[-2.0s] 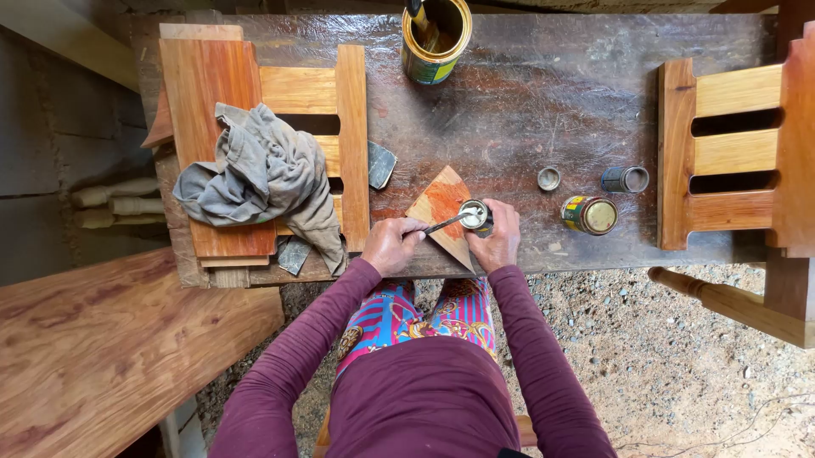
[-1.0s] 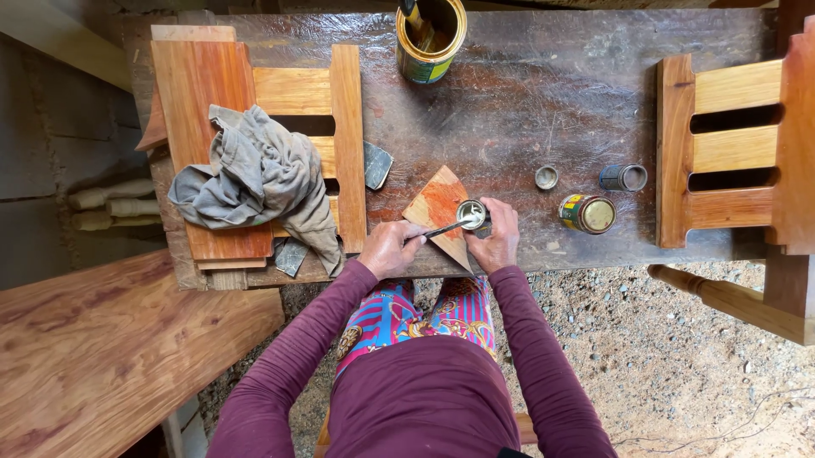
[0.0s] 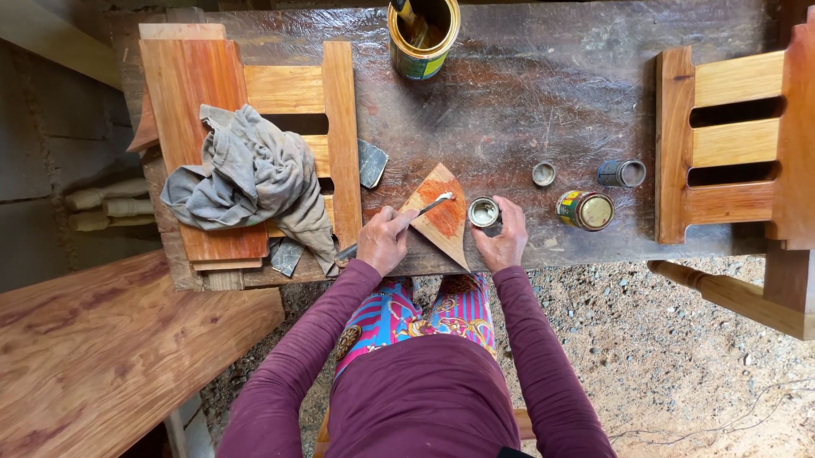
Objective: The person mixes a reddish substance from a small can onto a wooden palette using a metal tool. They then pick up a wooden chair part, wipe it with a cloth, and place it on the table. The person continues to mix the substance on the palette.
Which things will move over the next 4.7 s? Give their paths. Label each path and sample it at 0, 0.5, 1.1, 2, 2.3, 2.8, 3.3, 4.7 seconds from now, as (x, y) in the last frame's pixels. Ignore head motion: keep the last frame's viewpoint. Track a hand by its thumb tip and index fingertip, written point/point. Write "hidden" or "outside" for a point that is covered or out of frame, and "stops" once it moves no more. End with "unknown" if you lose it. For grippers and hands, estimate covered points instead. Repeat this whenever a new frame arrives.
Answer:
thin metal mixing tool: (402, 223) (408, 224) (413, 228) (415, 227) (417, 227) (414, 226) (417, 235) (418, 241)
left hand: (404, 228)/(415, 213) (406, 234)/(420, 215) (411, 241)/(423, 219) (403, 240)/(424, 216) (405, 244)/(427, 221) (406, 243)/(423, 214) (414, 240)/(424, 222) (411, 257)/(419, 235)
right hand: (474, 223)/(496, 197) (476, 225)/(498, 201) (474, 226)/(497, 200) (448, 258)/(467, 238) stops

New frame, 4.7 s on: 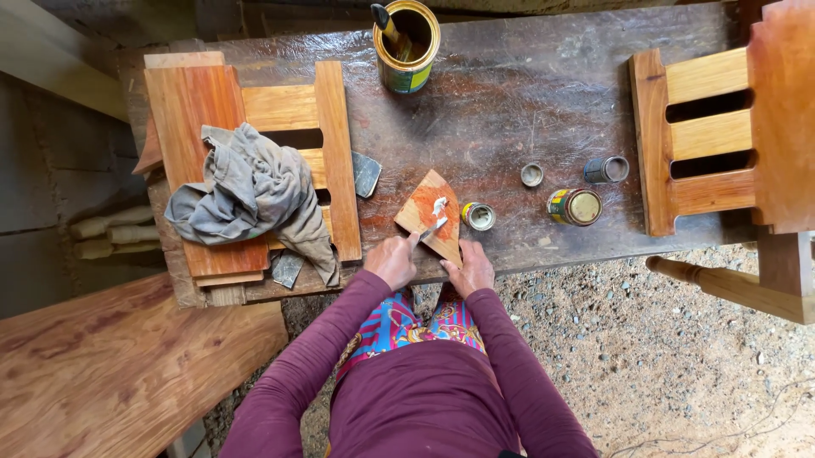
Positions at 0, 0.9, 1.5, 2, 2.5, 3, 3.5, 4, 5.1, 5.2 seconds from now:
thin metal mixing tool: (413, 243) (394, 223) (394, 216) (395, 215) (394, 219) (392, 220) (396, 217) (371, 217) (434, 181) (449, 179)
small round metal lid: (532, 174) (532, 174) (528, 162) (528, 161) (481, 201) (479, 202) (476, 209) hidden (489, 222) (501, 231)
left hand: (407, 259)/(414, 238) (398, 235)/(398, 222) (394, 225)/(395, 211) (396, 223)/(396, 205) (397, 226)/(395, 217) (395, 225)/(392, 218) (398, 223)/(395, 217) (373, 222)/(370, 208) (485, 184)/(484, 176) (498, 181)/(491, 179)
right hand: (444, 262)/(459, 241) (500, 232)/(508, 209) (522, 172)/(534, 150) (521, 165)/(536, 144) (481, 211)/(486, 179) (477, 214)/(484, 185) (472, 222)/(478, 190) (472, 162)/(478, 169) (478, 231)/(501, 203) (489, 238)/(517, 216)

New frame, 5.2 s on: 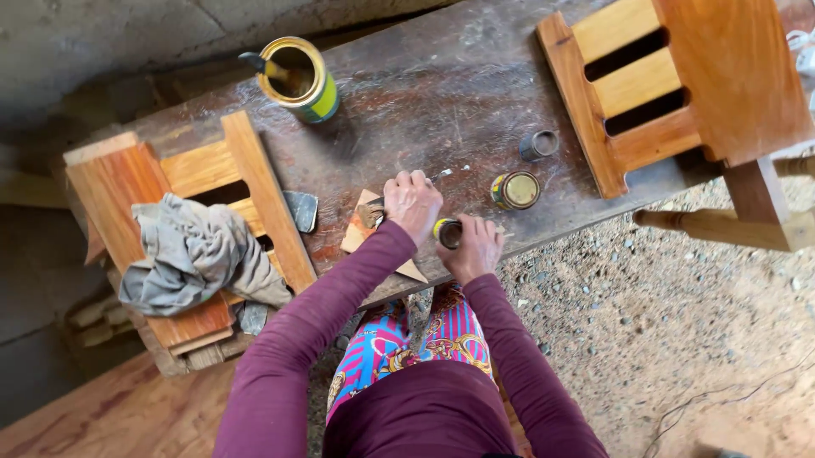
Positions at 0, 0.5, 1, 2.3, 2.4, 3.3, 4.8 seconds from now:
thin metal mixing tool: (379, 204) (402, 191) (406, 187) (400, 186) (405, 184) (370, 214) hidden
small yellow can of white paste: (447, 233) (479, 238) (479, 238) (479, 238) (479, 238) (459, 196) (436, 104)
small round metal lid: (451, 235) (479, 240) (479, 239) (480, 239) (481, 241) (464, 197) (437, 99)
gray cloth rag: (194, 257) (194, 257) (194, 257) (194, 257) (194, 257) (194, 257) (301, 244)
left hand: (426, 192)/(420, 191) (442, 193)/(437, 188) (450, 190)/(443, 188) (440, 186)/(435, 186) (443, 187)/(437, 186) (366, 221)/(377, 201) unknown
right hand: (441, 245)/(459, 217) (469, 247)/(495, 225) (469, 244)/(495, 223) (473, 244)/(496, 223) (472, 246)/(495, 223) (453, 206)/(474, 174) (336, 201)/(304, 170)

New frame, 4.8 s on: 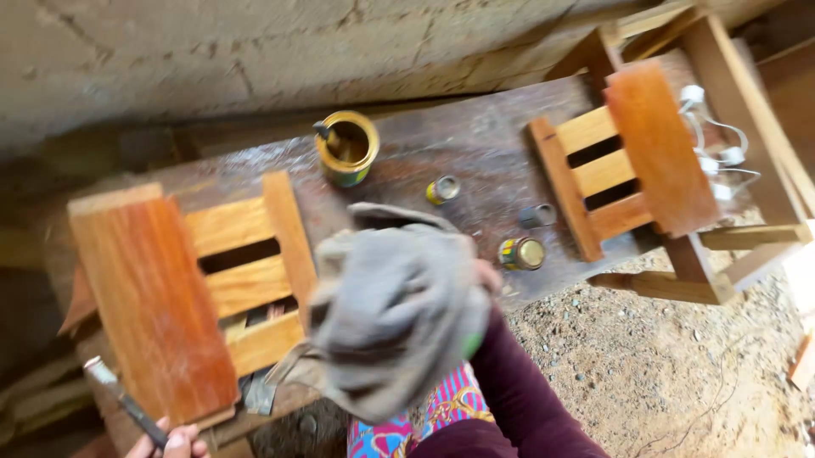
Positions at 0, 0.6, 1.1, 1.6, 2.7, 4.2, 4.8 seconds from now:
thin metal mixing tool: hidden hidden hidden (256, 324) (280, 328) (138, 428) outside
gray cloth rag: (395, 312) (489, 248) (506, 232) (493, 256) (494, 262) (241, 284) (125, 431)
right hand: (450, 272)/(408, 243) (462, 251)/(484, 228) (464, 208)/(490, 194) (455, 240)/(479, 226) (472, 228)/(501, 223) (219, 279)/(225, 253) (113, 433)/(142, 359)

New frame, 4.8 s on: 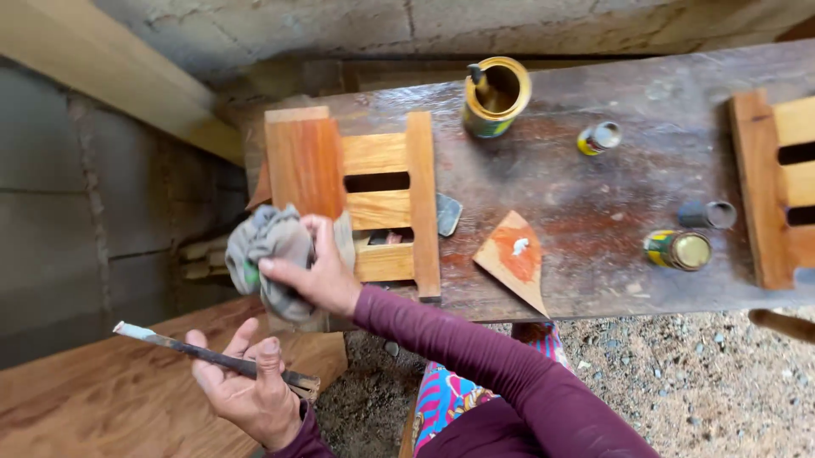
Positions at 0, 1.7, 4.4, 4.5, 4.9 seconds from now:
thin metal mixing tool: (219, 359) hidden hidden (610, 265) (669, 283)
gray cloth rag: (280, 258) (315, 219) stops
slatted wooden chair back: (350, 204) (573, 183) (808, 241) (792, 239) (811, 232)
right hand: (268, 264)/(296, 220) (576, 248)/(637, 186) outside outside outside

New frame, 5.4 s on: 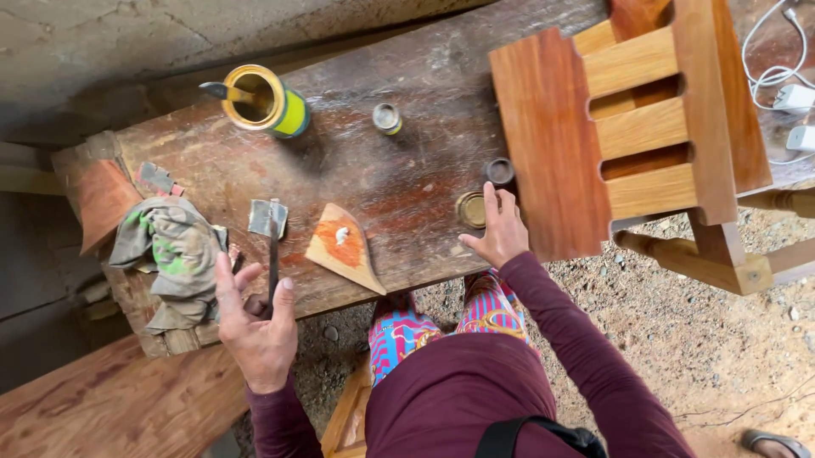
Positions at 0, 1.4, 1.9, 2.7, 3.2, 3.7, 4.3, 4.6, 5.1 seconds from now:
thin metal mixing tool: (273, 265) hidden hidden (238, 256) (272, 277) (337, 277) (334, 284) (338, 284) (384, 271)
yellow-labeled can with gold lid: (474, 209) (443, 127) (446, 146) stops
small blue can: (498, 172) (498, 172) (498, 172) (498, 172) (474, 214) (404, 247) (400, 247) (398, 249) (404, 272)
right hand: (462, 239)/(486, 186) (355, 71)/(384, 73) (350, 82)/(374, 81) (440, 119)/(457, 95) (473, 226)/(489, 203) (401, 262)/(410, 231) (396, 252)/(411, 234) (394, 255)/(407, 235) (402, 277)/(421, 261)

